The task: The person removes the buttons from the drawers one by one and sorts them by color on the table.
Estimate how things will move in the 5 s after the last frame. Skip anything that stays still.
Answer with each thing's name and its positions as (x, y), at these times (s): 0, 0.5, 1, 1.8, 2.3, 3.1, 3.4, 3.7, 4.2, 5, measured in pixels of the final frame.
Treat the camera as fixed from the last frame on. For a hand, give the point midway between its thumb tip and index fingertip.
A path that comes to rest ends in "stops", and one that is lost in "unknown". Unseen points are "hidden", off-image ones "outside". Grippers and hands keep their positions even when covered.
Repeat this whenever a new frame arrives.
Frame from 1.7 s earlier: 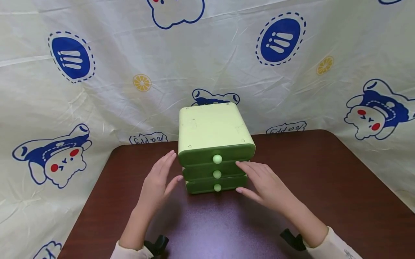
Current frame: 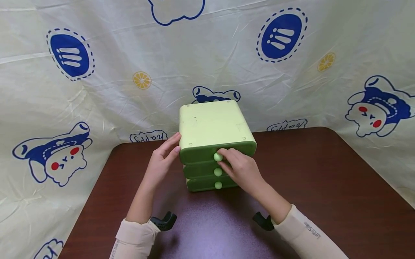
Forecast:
green plastic drawer with round knob: (218, 153) (218, 152) (219, 155) (220, 160) (221, 163) (221, 168) (221, 170) (222, 171) stops
right hand: (225, 158) (225, 157) (226, 160) (229, 169) (230, 174) (233, 183) (235, 187) (235, 192) (235, 196) (237, 202)

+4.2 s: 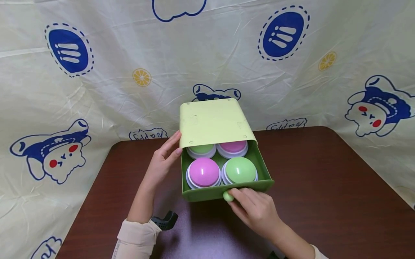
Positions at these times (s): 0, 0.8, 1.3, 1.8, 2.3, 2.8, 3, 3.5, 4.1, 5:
right hand: (236, 195) (238, 201) (239, 205) (240, 208) (240, 211) (240, 213) (241, 213) (239, 214) (247, 223) (264, 179)

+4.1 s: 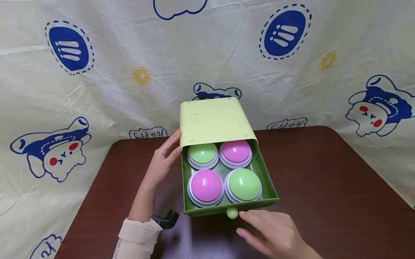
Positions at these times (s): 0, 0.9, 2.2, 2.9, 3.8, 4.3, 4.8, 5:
green dome button with white base: (244, 186) (244, 186) (244, 186) (246, 183) (245, 181) (245, 179) (245, 175) (245, 175)
right hand: (247, 222) (265, 178) (252, 183) (252, 184) (252, 181) (252, 179) stops

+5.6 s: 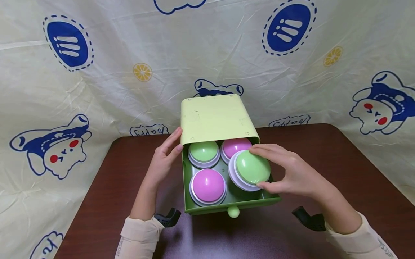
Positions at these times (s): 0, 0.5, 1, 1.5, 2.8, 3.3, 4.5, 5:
green dome button with white base: (250, 170) (256, 164) (268, 161) (280, 158) (301, 165) (303, 169) (312, 178) (315, 181)
right hand: (260, 169) (268, 164) (279, 161) (291, 159) (310, 165) (312, 168) (319, 174) (322, 177)

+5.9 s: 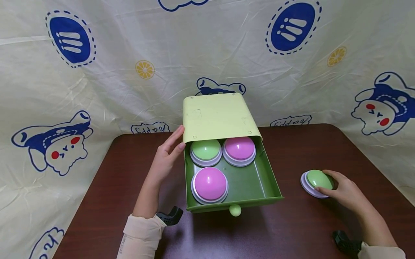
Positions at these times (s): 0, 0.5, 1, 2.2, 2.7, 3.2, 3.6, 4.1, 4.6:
right hand: (323, 179) (323, 179) (326, 173) (315, 162) (302, 166) (287, 169) (275, 169) (253, 169) (233, 177)

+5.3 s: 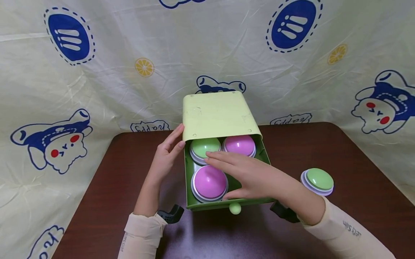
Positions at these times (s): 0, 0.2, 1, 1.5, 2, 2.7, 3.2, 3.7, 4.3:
pink dome button with white base: (209, 184) (209, 184) (211, 185) (213, 185) (217, 180) (226, 171) (232, 169) (244, 165) (266, 159)
right hand: (222, 180) (222, 180) (218, 181) (221, 182) (224, 177) (234, 169) (241, 167) (252, 164) (275, 158)

